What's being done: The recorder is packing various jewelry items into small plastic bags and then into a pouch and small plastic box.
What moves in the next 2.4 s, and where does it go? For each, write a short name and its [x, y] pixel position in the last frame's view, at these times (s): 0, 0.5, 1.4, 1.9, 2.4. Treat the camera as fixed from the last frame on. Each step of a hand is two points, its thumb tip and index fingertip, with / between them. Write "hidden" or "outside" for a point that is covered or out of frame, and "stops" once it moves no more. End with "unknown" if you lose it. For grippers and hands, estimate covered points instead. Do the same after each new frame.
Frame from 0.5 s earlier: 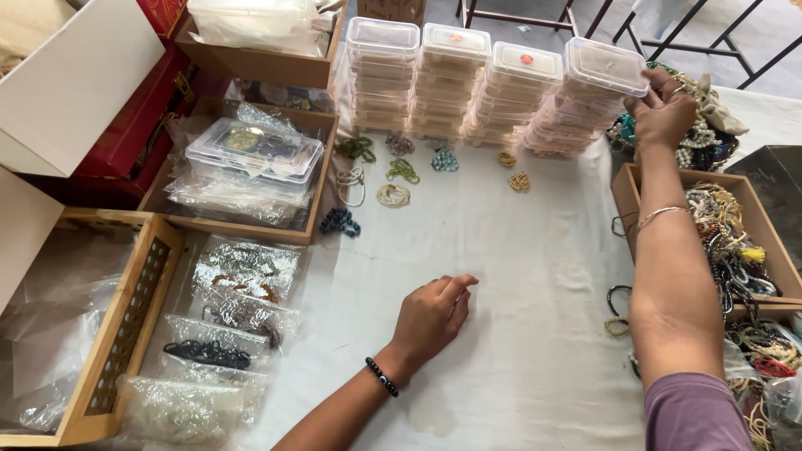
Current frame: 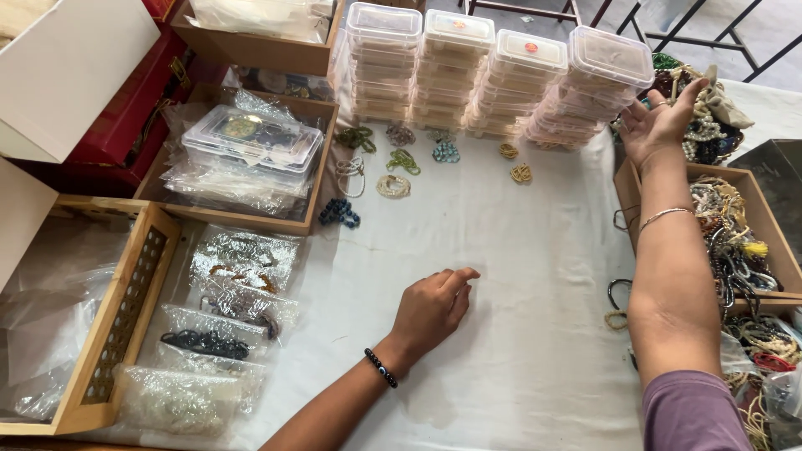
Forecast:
golden-beige bead strand: [521, 174] [521, 174] [534, 208] [541, 226] [533, 230]
left hand: [466, 289]/[474, 276] [465, 288]/[472, 276] [467, 284]/[473, 277] [453, 289]/[459, 283] [33, 180]/[42, 180]
right hand: [707, 80]/[650, 91] [698, 95]/[654, 104] [520, 182]/[525, 169] [546, 206]/[531, 193] [546, 194]/[520, 192]

